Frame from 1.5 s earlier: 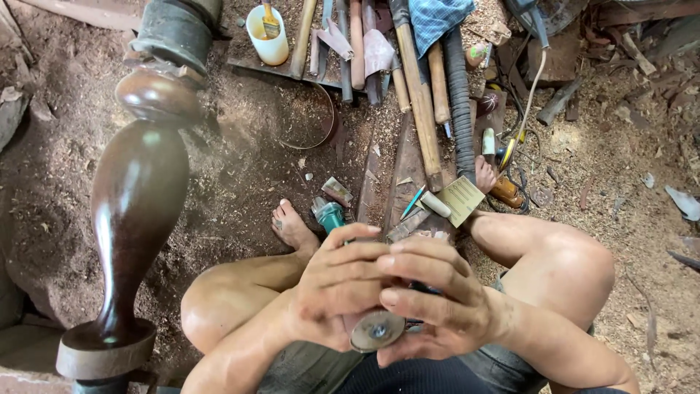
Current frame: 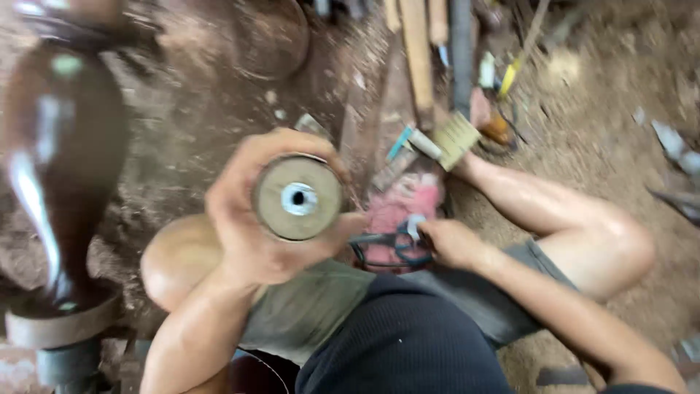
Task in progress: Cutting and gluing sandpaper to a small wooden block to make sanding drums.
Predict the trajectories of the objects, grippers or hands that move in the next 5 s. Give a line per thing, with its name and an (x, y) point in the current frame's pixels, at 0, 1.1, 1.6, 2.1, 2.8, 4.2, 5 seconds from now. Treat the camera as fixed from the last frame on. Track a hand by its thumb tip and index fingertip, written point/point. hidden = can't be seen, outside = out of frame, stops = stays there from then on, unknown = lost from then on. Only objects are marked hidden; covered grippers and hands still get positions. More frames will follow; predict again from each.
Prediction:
sandpaper-wrapped sanding drum: (299, 198) (330, 206) (357, 207) (349, 250) (373, 242) (365, 252) (368, 263)
teal-handled scissors: (388, 244) (410, 237) (404, 247) (447, 233) (443, 188) (454, 202) (447, 218)
small white glue bottle: (413, 227) (399, 141) stops
left hand: (356, 223)/(316, 146) (369, 242)/(349, 167) (386, 249)/(380, 179) (370, 269)/(371, 209) (379, 259)/(385, 203) (369, 279)/(384, 219) (350, 295)/(387, 229)
right hand: (432, 250)/(423, 236) (405, 153)/(418, 118) (408, 251)/(389, 230) (415, 256)/(411, 201) (413, 283)/(407, 180) (416, 249)/(420, 192) (419, 257)/(426, 203)

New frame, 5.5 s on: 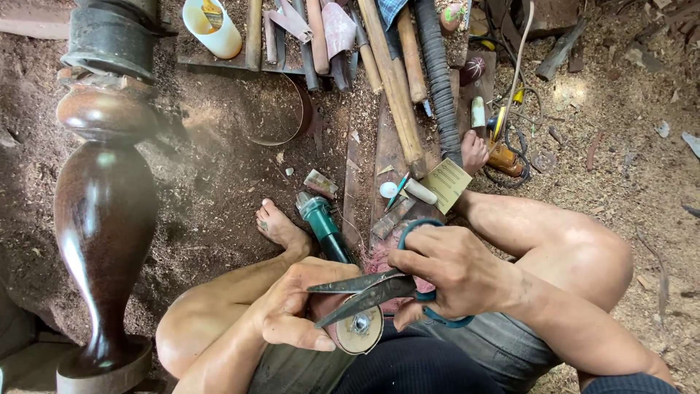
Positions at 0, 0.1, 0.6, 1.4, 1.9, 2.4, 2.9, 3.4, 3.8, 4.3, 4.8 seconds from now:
sandpaper-wrapped sanding drum: (350, 325) (352, 325) (329, 309) (367, 259) (428, 224) (477, 198) (465, 219) (446, 205) stops
teal-handled scissors: (398, 282) (398, 286) (419, 273) stops
small white glue bottle: (388, 189) (388, 189) (388, 189) (388, 189) (388, 189) (388, 188) (349, 195) (368, 263) stops
left hand: (317, 350)/(369, 300) (315, 354)/(369, 306) (327, 335)/(340, 272) (365, 294)/(345, 217) (378, 220)/(383, 187) (396, 208)/(393, 170) (349, 209)/(351, 179) (371, 282)/(361, 237) (379, 280)/(369, 235) (380, 284)/(370, 236) (375, 284)/(364, 234)
right hand: (401, 332)/(392, 258) (401, 327)/(395, 264) (435, 282)/(419, 261) (400, 257)/(361, 219) (458, 223)/(423, 192) (484, 242)/(483, 163) (445, 255)/(489, 199) (426, 245)/(464, 190) (422, 237)/(459, 190) (424, 234)/(458, 190) (426, 240)/(463, 189)

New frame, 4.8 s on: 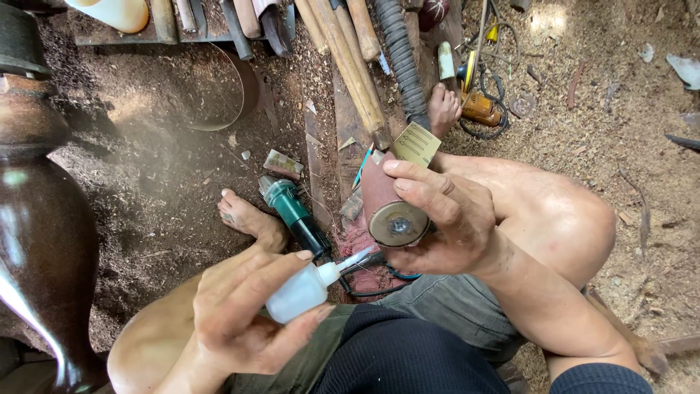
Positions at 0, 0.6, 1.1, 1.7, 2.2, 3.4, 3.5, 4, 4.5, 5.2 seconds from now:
sandpaper-wrapped sanding drum: (393, 204) (377, 254) (377, 262) (387, 243) (378, 240) (371, 251) (371, 249) (364, 231) (342, 227) (347, 258)
small white glue bottle: (301, 292) (301, 295) (302, 305) (271, 262) (299, 268) (275, 271) (275, 269) (239, 260) (248, 262) (289, 294)
left hand: (323, 301)/(299, 250) (365, 286)/(341, 233) (369, 292)/(347, 248) (338, 272)/(329, 227) (363, 278)/(351, 225) (352, 294)/(339, 236) (349, 290)/(336, 234) (316, 270)/(308, 218) (327, 275)/(307, 205) (353, 286)/(337, 244)
right hand: (378, 240)/(406, 185) (392, 296)/(382, 222) (394, 308)/(383, 230) (419, 251)/(390, 197) (392, 262)/(376, 205) (384, 289)/(366, 219) (383, 286)/(370, 219) (378, 270)/(386, 198) (351, 271)/(354, 189) (364, 288)/(336, 232)

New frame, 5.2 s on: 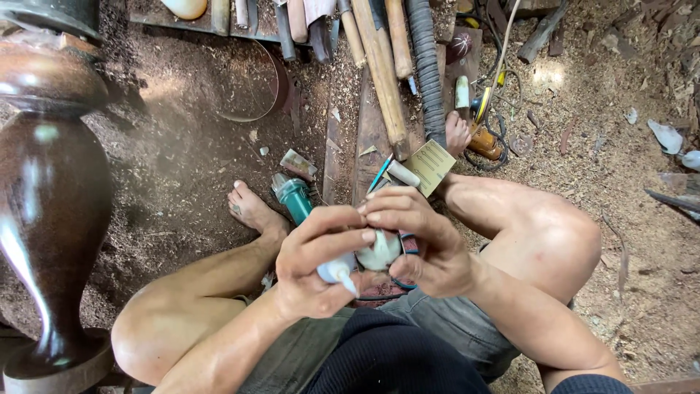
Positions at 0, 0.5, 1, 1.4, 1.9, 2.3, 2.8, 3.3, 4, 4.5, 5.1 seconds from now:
sandpaper-wrapped sanding drum: (378, 247) (378, 265) (377, 258) (402, 215) (423, 198) (423, 202) (422, 202) (415, 201) (391, 230) (407, 256) (404, 257)
small white glue bottle: (336, 267) (343, 296) (333, 279) (301, 254) (323, 287) (327, 286) (326, 289) (320, 291) (335, 252) (355, 288) (356, 293)
left hand: (378, 276)/(370, 233) (380, 291)/(371, 256) (378, 291)/(358, 240) (331, 275)/(301, 227) (349, 299)/(338, 255) (350, 296)/(340, 250) (348, 297)/(338, 255) (344, 296)/(335, 254) (382, 264)/(371, 215) (401, 291)/(388, 247) (396, 283)/(384, 247)
right hand: (395, 276)/(372, 220) (385, 283)/(373, 250) (394, 310)/(373, 230) (396, 232)/(401, 192) (405, 225)/(425, 210) (417, 223)/(421, 223) (421, 219)/(418, 226) (397, 245)/(420, 204) (406, 268)/(383, 194) (423, 287)/(387, 233) (417, 279)/(379, 233)

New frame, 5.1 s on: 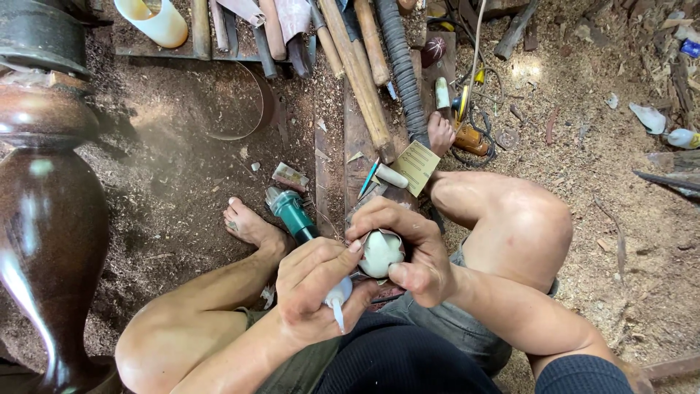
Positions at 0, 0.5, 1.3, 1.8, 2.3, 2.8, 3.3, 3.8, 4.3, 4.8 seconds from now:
sandpaper-wrapped sanding drum: (382, 254) (369, 248) (402, 194) (396, 198) (392, 199) (384, 202) (380, 206) (364, 235) (371, 239) (375, 250)
small white glue bottle: (338, 292) (323, 289) (320, 295) (326, 296) (326, 297) (326, 298) (319, 306) (300, 261) (324, 270) (321, 276)
left hand: (378, 280)/(359, 245) (376, 280)/(338, 245) (340, 297)/(335, 261) (344, 298)/(344, 255) (343, 299)/(342, 254) (342, 300)/(343, 254) (338, 307)/(338, 262) (347, 266)/(319, 200) (372, 275)/(354, 217) (368, 284)/(354, 237)
right hand: (394, 273)/(357, 234) (397, 279)/(364, 202) (380, 238)/(386, 212) (380, 240)/(377, 224) (380, 242)/(375, 222) (372, 252)/(370, 226) (367, 237)/(365, 206) (384, 270)/(346, 195) (389, 251)/(358, 211) (382, 269)/(359, 228)

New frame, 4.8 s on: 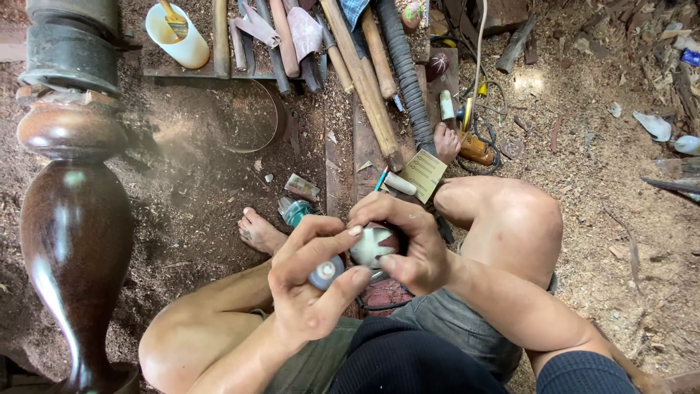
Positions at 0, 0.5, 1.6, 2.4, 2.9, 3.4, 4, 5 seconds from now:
sandpaper-wrapped sanding drum: (376, 246) (364, 247) (358, 222) (359, 220) (357, 221) (356, 221) (361, 219) (372, 212)
small white glue bottle: (325, 271) (308, 252) (268, 235) (311, 291) (308, 295) (307, 293) (284, 261) (289, 275)
left hand: (370, 278)/(356, 233) (345, 242)/(337, 228) (302, 235)/(276, 200) (344, 295)/(321, 245) (342, 292)/(319, 243) (340, 290)/(318, 243) (315, 268)/(287, 225) (304, 286)/(286, 249)
right hand: (383, 264)/(360, 227) (368, 293)/(351, 202) (379, 234)/(353, 171) (380, 254)/(365, 193) (375, 253)/(357, 188) (379, 253)/(360, 191) (384, 239)/(364, 177) (348, 249)/(374, 180)

